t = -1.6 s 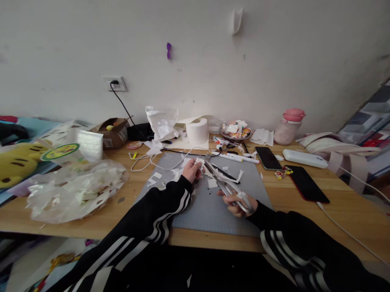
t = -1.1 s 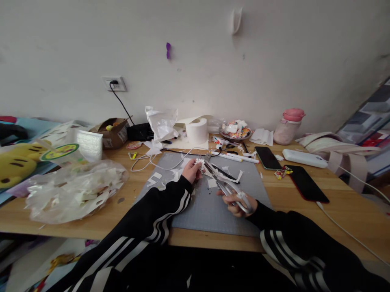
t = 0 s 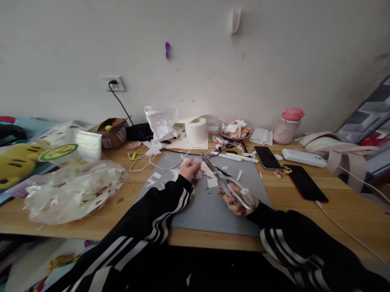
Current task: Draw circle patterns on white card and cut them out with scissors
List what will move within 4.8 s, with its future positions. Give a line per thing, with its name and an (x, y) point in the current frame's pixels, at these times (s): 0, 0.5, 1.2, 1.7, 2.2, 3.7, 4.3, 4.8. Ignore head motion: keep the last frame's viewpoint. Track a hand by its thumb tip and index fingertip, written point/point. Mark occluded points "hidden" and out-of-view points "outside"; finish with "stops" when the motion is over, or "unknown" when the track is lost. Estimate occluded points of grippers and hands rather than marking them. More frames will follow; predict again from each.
left hand: (199, 158)/(200, 160) (197, 157)/(199, 161) (194, 156)/(198, 161) (197, 158)/(198, 162) (199, 160)/(201, 163) (202, 160)/(203, 164) (206, 164)/(207, 170) (203, 161)/(205, 169)
right hand: (229, 186)/(220, 194) (226, 187)/(221, 195) (224, 190)/(218, 195) (225, 193)/(219, 195) (224, 196)/(219, 195) (223, 199)/(217, 195) stops

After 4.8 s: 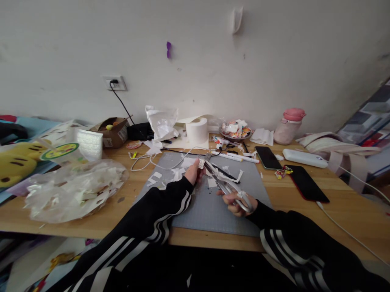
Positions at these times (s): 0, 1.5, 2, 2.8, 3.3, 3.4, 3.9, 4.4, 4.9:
white-handled scissors: (227, 186) (226, 185) (226, 182) (234, 173) (232, 174) (232, 175) (230, 179) (231, 176) (236, 171)
larger white card with rows of circles: hidden hidden hidden (185, 184) (185, 184) (184, 179) (186, 157) (195, 157) (203, 171)
left hand: (203, 161)/(206, 168) (203, 162)/(205, 166) (203, 160)/(204, 163) (186, 159)/(184, 162) (188, 164)/(186, 166) (186, 162)/(184, 165) (183, 152)/(180, 146) (187, 153)/(185, 149) (200, 161)/(197, 162)
right hand: (225, 200)/(218, 195) (225, 196)/(219, 195) (231, 187)/(223, 195) (245, 177)/(225, 182) (242, 173)/(219, 188) (241, 172)/(219, 189) (238, 180)/(216, 192) (238, 185)/(221, 189) (235, 190)/(223, 183)

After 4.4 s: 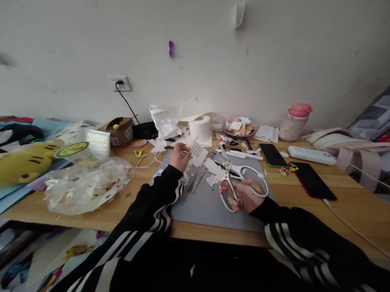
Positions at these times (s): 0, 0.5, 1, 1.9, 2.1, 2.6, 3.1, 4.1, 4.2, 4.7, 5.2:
white-handled scissors: (234, 172) (240, 168) (246, 169) (238, 174) (231, 174) (227, 177) (226, 177) (224, 181) (225, 181) (225, 182) (225, 184)
larger white card with rows of circles: (198, 154) (206, 168) (229, 185) (209, 160) (198, 155) (195, 154) (197, 155) (207, 161) stops
left hand: (191, 150)/(188, 146) (203, 158)/(201, 159) (222, 175)/(223, 171) (205, 158)/(205, 155) (197, 153)/(198, 151) (195, 151)/(195, 150) (194, 151)/(194, 150) (200, 154)/(201, 155) stops
right hand: (241, 181)/(224, 185) (238, 186)/(226, 180) (228, 185)/(231, 185) (235, 189)/(223, 181) (236, 190)/(225, 186) (233, 186)/(224, 190) (233, 187)/(222, 191) (231, 192)/(221, 194) (232, 194)/(221, 194) (232, 194)/(220, 195) (232, 197)/(220, 195)

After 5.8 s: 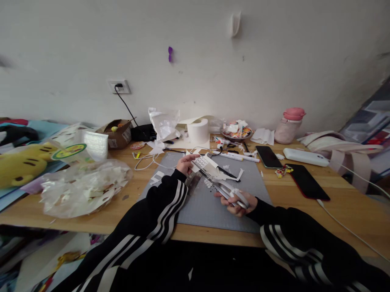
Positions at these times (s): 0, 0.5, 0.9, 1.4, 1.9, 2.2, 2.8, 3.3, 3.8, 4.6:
white-handled scissors: (222, 187) (223, 189) (222, 189) (221, 190) (221, 187) (222, 181) (224, 178) (223, 178) stops
larger white card with rows of circles: (205, 164) (204, 163) (205, 164) (204, 164) (204, 161) (196, 157) (191, 158) (192, 157) (193, 158) (197, 160)
left hand: (196, 155)/(198, 156) (196, 155)/(197, 156) (196, 155)/(198, 156) (196, 155)/(197, 156) (195, 154)/(197, 154) (192, 152)/(193, 151) (189, 151)/(190, 153) (190, 152)/(190, 151) (192, 152)/(192, 150) (197, 155)/(198, 153)
right hand: (229, 203)/(217, 197) (227, 203)/(216, 197) (227, 202)/(216, 197) (227, 206)/(216, 198) (225, 198)/(217, 196) (224, 186)/(218, 194) (227, 184)/(218, 193) (232, 183)/(219, 193) (225, 194)/(218, 193) (223, 198)/(217, 192)

